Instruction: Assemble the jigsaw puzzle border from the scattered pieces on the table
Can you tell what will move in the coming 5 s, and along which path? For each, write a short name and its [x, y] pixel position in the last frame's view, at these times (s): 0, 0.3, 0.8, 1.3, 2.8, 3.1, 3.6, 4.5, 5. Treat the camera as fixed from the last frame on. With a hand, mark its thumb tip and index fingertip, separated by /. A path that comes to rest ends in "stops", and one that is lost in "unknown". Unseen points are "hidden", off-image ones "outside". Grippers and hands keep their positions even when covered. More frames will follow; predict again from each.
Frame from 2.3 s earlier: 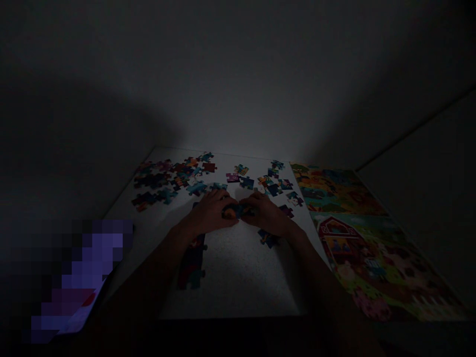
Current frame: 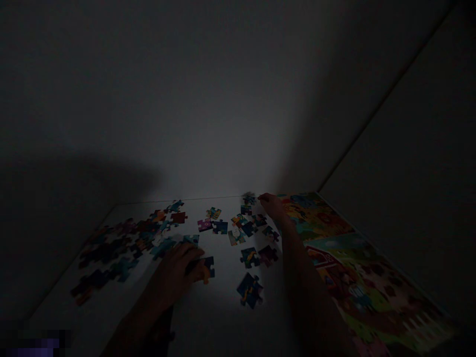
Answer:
right hand: [262, 201]/[256, 199] [264, 205]/[258, 202] [266, 209]/[259, 206] [251, 204]/[251, 196] [263, 224]/[255, 215] [262, 221]/[259, 215] [254, 226]/[249, 218] [255, 230]/[257, 222] [243, 235]/[237, 229]

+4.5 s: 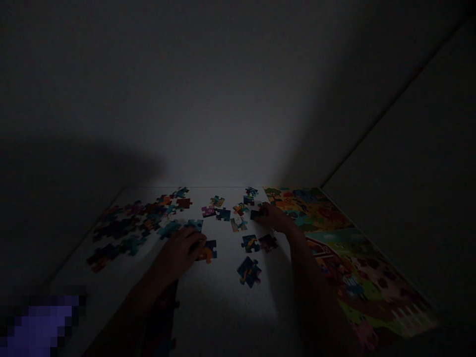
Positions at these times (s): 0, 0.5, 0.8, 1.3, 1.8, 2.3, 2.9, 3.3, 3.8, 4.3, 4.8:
plain blue edge puzzle piece: [223, 214] [223, 214] [223, 214] [223, 214] [223, 214] [223, 214] [222, 215] [221, 216] [225, 231] [227, 240] [224, 249]
left hand: [203, 241]/[205, 242] [203, 240]/[206, 241] [203, 240]/[206, 241] [195, 235]/[200, 231] [197, 236]/[203, 228] [198, 238]/[203, 228] [198, 237]/[203, 228] [198, 237]/[203, 228] [199, 239]/[204, 229] [209, 254]/[213, 238] [211, 262]/[216, 242]
right hand: [256, 219]/[259, 212] [244, 222]/[239, 217] [251, 205]/[249, 201] [244, 193]/[245, 189] [224, 215]/[228, 206] [225, 222]/[225, 211] [227, 218]/[226, 209] [226, 218]/[224, 208] [227, 228]/[226, 222] [227, 236]/[225, 232] [222, 245]/[219, 242]

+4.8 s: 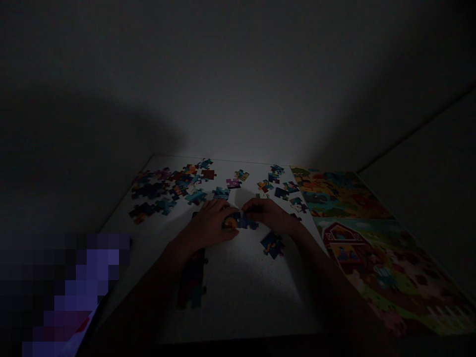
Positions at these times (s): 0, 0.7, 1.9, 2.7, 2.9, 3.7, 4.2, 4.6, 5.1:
right hand: [247, 217]/[243, 213] [246, 217]/[238, 214] [246, 217]/[240, 216] [245, 218]/[239, 216] [245, 216]/[241, 215] [273, 204]/[270, 205] [277, 222]/[272, 211] [277, 224]/[272, 213] [275, 225]/[271, 213]

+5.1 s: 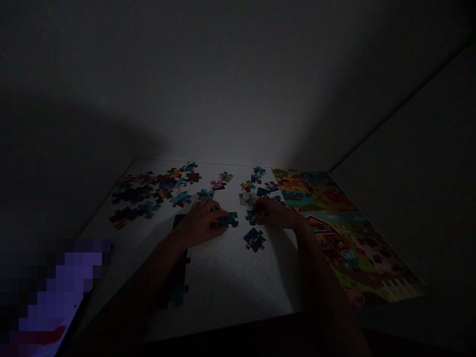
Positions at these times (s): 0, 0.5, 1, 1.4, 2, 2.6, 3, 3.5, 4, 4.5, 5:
blue puzzle piece with yellow markings: [254, 216] [247, 217] [243, 218] [240, 219] stops
right hand: [257, 222]/[253, 211] [251, 222]/[245, 210] [248, 222]/[241, 213] [247, 223]/[239, 216] [248, 223]/[239, 216] [247, 223]/[238, 216] [247, 223]/[239, 217] [260, 199]/[261, 194] [266, 191]/[270, 190] [267, 194]/[263, 187] [267, 233]/[263, 225]

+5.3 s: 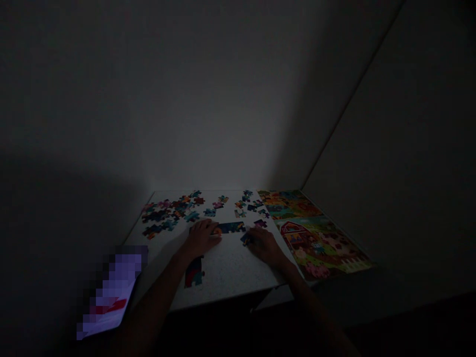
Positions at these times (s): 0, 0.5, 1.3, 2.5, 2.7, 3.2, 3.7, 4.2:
dark blue puzzle piece with orange streak: [248, 238] [250, 238] [252, 233] [245, 220] [244, 219] [244, 220] [243, 220] [240, 219]
left hand: [217, 237]/[218, 225] [208, 242]/[209, 230] [200, 241]/[202, 230] [195, 234]/[199, 226] [198, 233]/[200, 225] [217, 228]/[219, 219] [228, 226]/[231, 222] [228, 226]/[232, 223]
right hand: [251, 244]/[246, 233] [251, 244]/[247, 238] [249, 237]/[249, 229] [241, 225]/[240, 218] [239, 224]/[240, 218] [244, 227]/[240, 218] [243, 226]/[240, 217] [240, 225]/[237, 216]

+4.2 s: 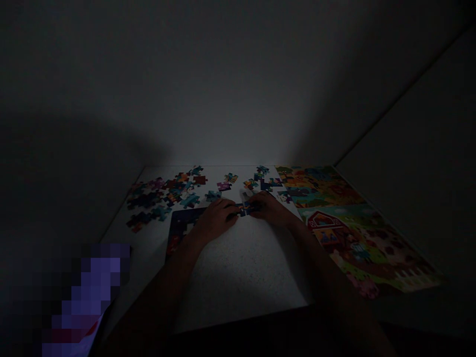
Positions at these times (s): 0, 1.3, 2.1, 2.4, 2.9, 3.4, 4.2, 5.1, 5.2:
right hand: [252, 214]/[248, 203] [249, 213]/[244, 208] [247, 212]/[244, 199] [262, 197]/[256, 194] [284, 194]/[277, 192] [295, 193]/[286, 188] [272, 188]/[270, 184] stops

